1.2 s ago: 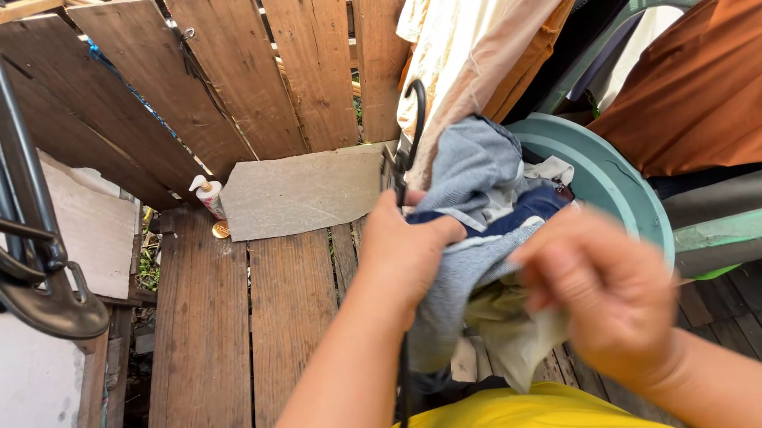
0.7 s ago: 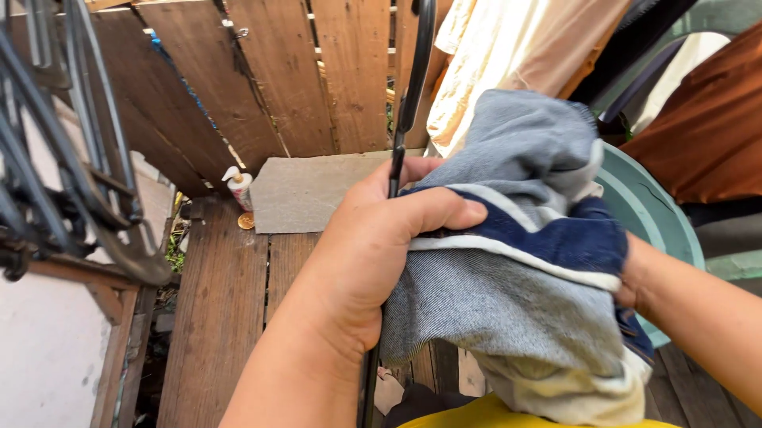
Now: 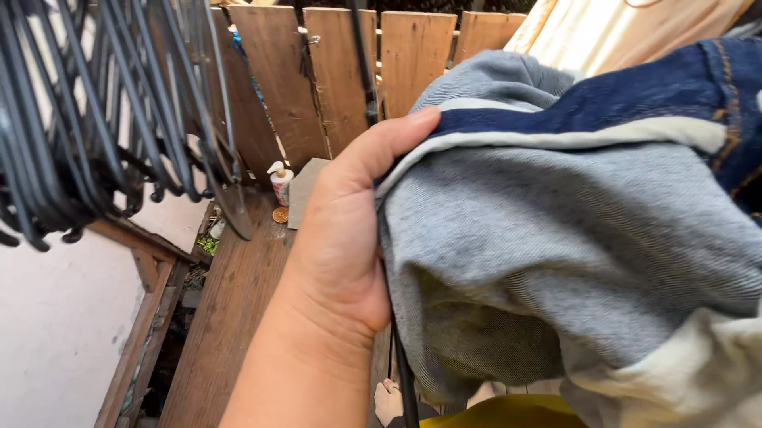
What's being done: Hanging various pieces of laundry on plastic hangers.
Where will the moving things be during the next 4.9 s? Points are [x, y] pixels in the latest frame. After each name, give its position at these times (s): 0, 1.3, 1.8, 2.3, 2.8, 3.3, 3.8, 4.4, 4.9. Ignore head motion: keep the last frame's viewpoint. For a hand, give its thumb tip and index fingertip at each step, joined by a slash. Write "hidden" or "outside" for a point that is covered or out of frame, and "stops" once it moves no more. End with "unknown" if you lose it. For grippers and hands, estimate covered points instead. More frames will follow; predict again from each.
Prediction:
inside-out blue denim shorts: [583, 214] [521, 204] [525, 213] [531, 251] [549, 261] [524, 211] [494, 206] [520, 254] [503, 277]
black plastic hanger: [381, 202] [338, 238] [378, 236] [349, 206] [372, 216] [353, 179] [354, 138] [449, 148] [434, 160]
left hand: [420, 113]/[461, 123] [364, 195]/[363, 186] [410, 228]/[412, 225] [412, 216]/[373, 196] [401, 261]/[380, 221] [387, 184]/[375, 148] [392, 160]/[392, 88] [466, 196]/[501, 112] [455, 214]/[486, 144]
right hand: [572, 236]/[536, 245] [708, 39]/[564, 70] [660, 125]/[563, 93] [628, 142]/[575, 157] [652, 146]/[584, 158] [675, 129]/[625, 120] [634, 139]/[588, 130] [541, 158]/[515, 121] [527, 197]/[489, 180]

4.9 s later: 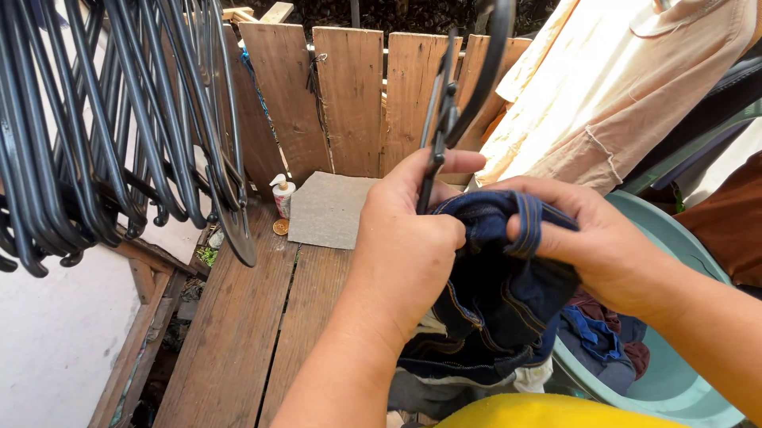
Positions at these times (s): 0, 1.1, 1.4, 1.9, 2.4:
inside-out blue denim shorts: [494, 291] [483, 324] [471, 326] [475, 315] [493, 317]
black plastic hanger: [429, 178] [405, 243] [396, 259] [411, 257] [428, 225]
left hand: [448, 230]/[477, 165] [430, 266]/[410, 263] [414, 275]/[401, 268] [413, 260]/[416, 271] [453, 270]/[427, 238]
right hand: [517, 214]/[481, 197] [502, 233]/[485, 238] [487, 236]/[468, 241] [478, 226]/[459, 227] [490, 246]/[475, 246]

